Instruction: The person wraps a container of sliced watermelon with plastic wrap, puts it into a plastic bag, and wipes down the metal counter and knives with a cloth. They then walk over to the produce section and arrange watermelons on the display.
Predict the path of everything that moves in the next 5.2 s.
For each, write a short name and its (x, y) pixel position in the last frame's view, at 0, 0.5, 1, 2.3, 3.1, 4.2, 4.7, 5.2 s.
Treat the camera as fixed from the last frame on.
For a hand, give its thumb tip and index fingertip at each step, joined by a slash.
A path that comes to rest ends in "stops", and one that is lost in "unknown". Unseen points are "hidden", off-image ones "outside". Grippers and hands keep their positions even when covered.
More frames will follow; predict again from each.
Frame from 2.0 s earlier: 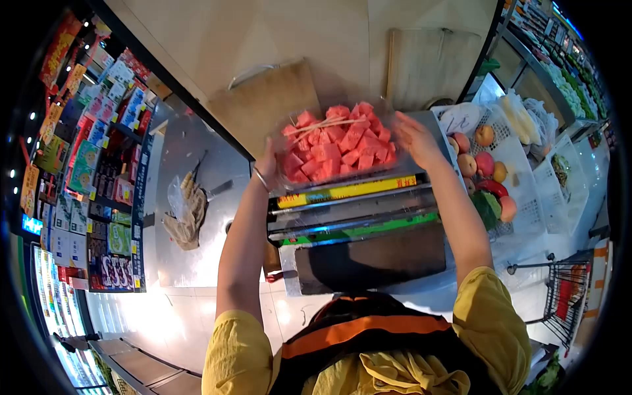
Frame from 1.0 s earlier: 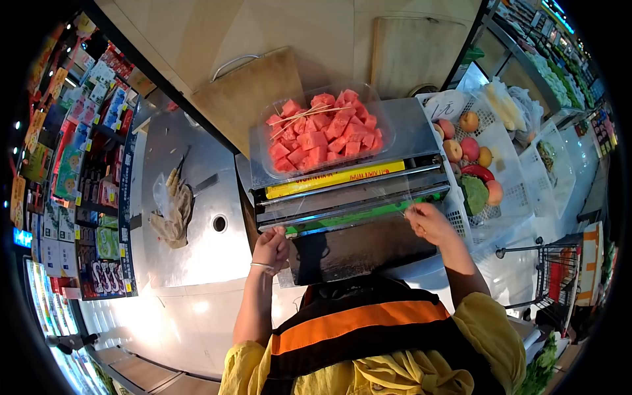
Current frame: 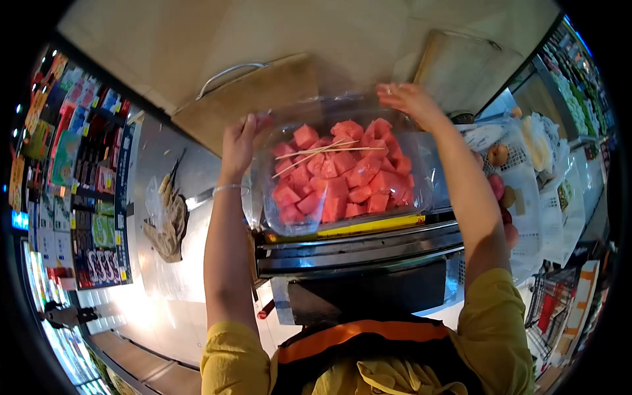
clear container of watermelon cubes: (342, 173) (347, 175) (350, 173) (350, 331) (343, 342) (344, 333) (343, 348) (360, 341)
sheet of clear plastic wrap: (336, 158) (346, 172) (348, 170) (350, 330) (339, 343) (343, 327) (341, 348) (357, 341)
left hand: (252, 115)/(267, 117) (247, 132)/(273, 132) (266, 139)/(275, 137) (277, 320)/(305, 307) (290, 334)/(309, 317) (294, 320)/(297, 298) (290, 332)/(310, 326) (297, 345)/(316, 333)
right hand: (391, 80)/(380, 88) (407, 110)/(392, 115) (403, 119)/(389, 117) (426, 301)/(397, 300) (288, 299)/(286, 296) (302, 283)/(304, 279) (288, 295)/(288, 288) (325, 287)/(316, 278)

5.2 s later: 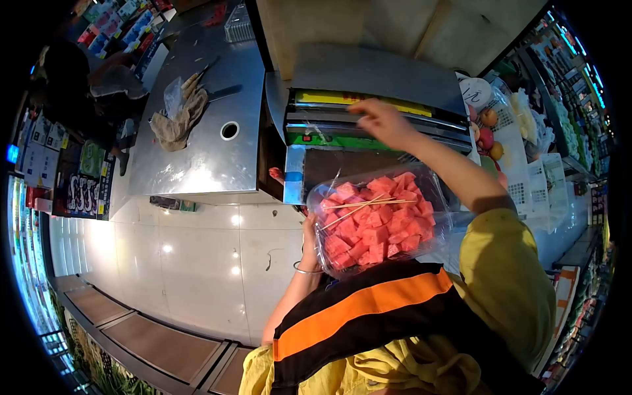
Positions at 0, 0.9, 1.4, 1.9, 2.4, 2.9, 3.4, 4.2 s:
clear container of watermelon cubes: (375, 221) (374, 270) (384, 270) (392, 244) (343, 252) (321, 277) (326, 274) (438, 194)
sheet of clear plastic wrap: (375, 212) (375, 258) (386, 256) (392, 232) (345, 244) (321, 270) (326, 272) (439, 193)
right hand: (360, 120)/(353, 110) (387, 236)/(365, 238) (384, 218)/(362, 216) (401, 186)/(377, 182) (363, 161)/(336, 188) (309, 212)/(296, 220) (328, 194)/(305, 219) (470, 164)/(464, 154)

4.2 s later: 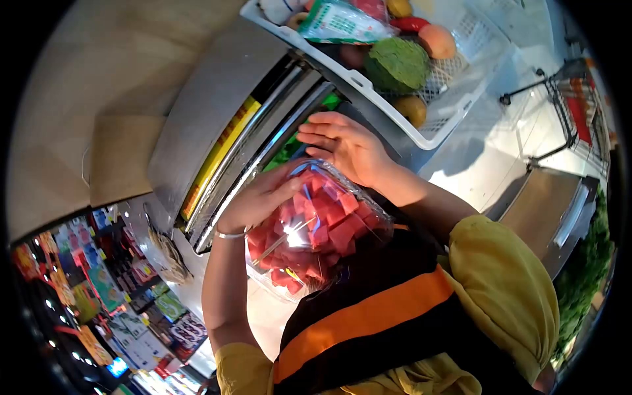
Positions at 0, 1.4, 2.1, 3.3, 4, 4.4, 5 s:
clear container of watermelon cubes: (314, 227) (337, 226) (343, 232) (323, 227) (296, 239) (281, 264) (285, 248)
sheet of clear plastic wrap: (314, 225) (340, 220) (354, 224) (324, 226) (295, 237) (281, 264) (285, 248)
left hand: (298, 180)/(301, 160) (361, 157)/(355, 168) (365, 187)/(362, 188) (358, 187)/(346, 182) (267, 286)/(288, 258) (241, 293)/(241, 274) (255, 172)/(278, 178)
right hand: (333, 124)/(315, 119) (378, 179)/(378, 182) (402, 166)/(404, 168) (365, 222)/(361, 221) (313, 175)/(291, 166) (322, 227)/(286, 206) (330, 290)/(319, 283)

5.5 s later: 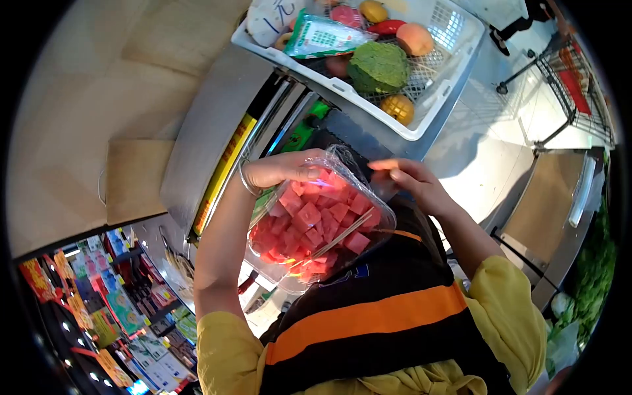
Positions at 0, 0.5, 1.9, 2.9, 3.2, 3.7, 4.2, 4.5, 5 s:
clear container of watermelon cubes: (318, 222) (340, 208) (370, 240) (285, 258) (280, 279) (268, 379) outside outside (197, 376)
sheet of clear plastic wrap: (320, 219) (348, 200) (371, 237) (282, 259) (280, 279) (268, 379) outside outside (197, 376)
left hand: (321, 174)/(338, 167) (332, 143)/(344, 164) (367, 200)/(371, 204) (222, 279)/(228, 272) (275, 286)/(276, 267) (285, 376)/(271, 343) unknown
right hand: (385, 183)/(373, 181) (398, 138)/(385, 150) (365, 177)/(371, 178) (368, 166)/(343, 149) (340, 170)/(326, 160) (306, 237)/(287, 228) (242, 362)/(230, 352) (232, 375)/(227, 364) (206, 368)/(208, 362)

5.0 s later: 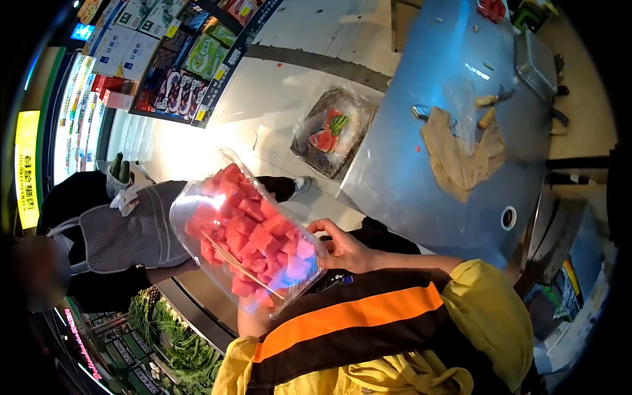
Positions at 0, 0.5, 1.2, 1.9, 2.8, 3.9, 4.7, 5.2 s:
clear container of watermelon cubes: (249, 237) (225, 113) (179, 73) outside outside stops
sheet of clear plastic wrap: (249, 237) (225, 113) (179, 73) outside outside stops
right hand: (318, 263)/(306, 231) (246, 138)/(254, 119) (182, 61)/(194, 60) outside outside unknown

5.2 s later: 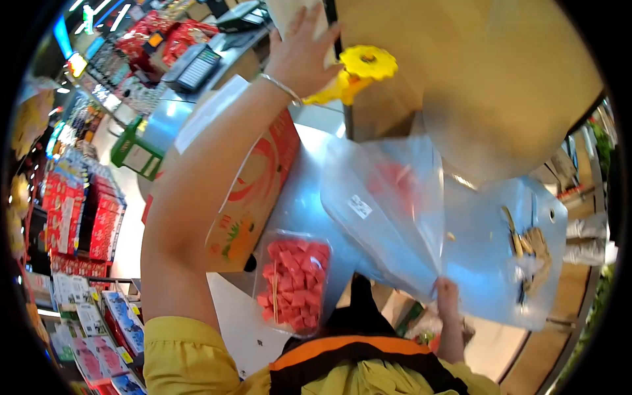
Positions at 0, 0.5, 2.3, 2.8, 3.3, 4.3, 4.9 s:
translucent plastic bag: (390, 207) (395, 280) (362, 234) (295, 188) (317, 173) (323, 202) (321, 216)
left hand: (339, 59)/(345, 21) (351, 344)/(361, 348) (211, 255)/(254, 256) (224, 142)/(234, 156) (196, 114)/(194, 107) (267, 218)/(271, 219) (269, 236)/(280, 234)
right hand: (440, 277)/(438, 289) (403, 349)/(411, 328) (267, 361)/(323, 328) (318, 221)/(328, 213) (357, 132)/(365, 127) (349, 231)/(342, 227) (337, 250)/(335, 244)

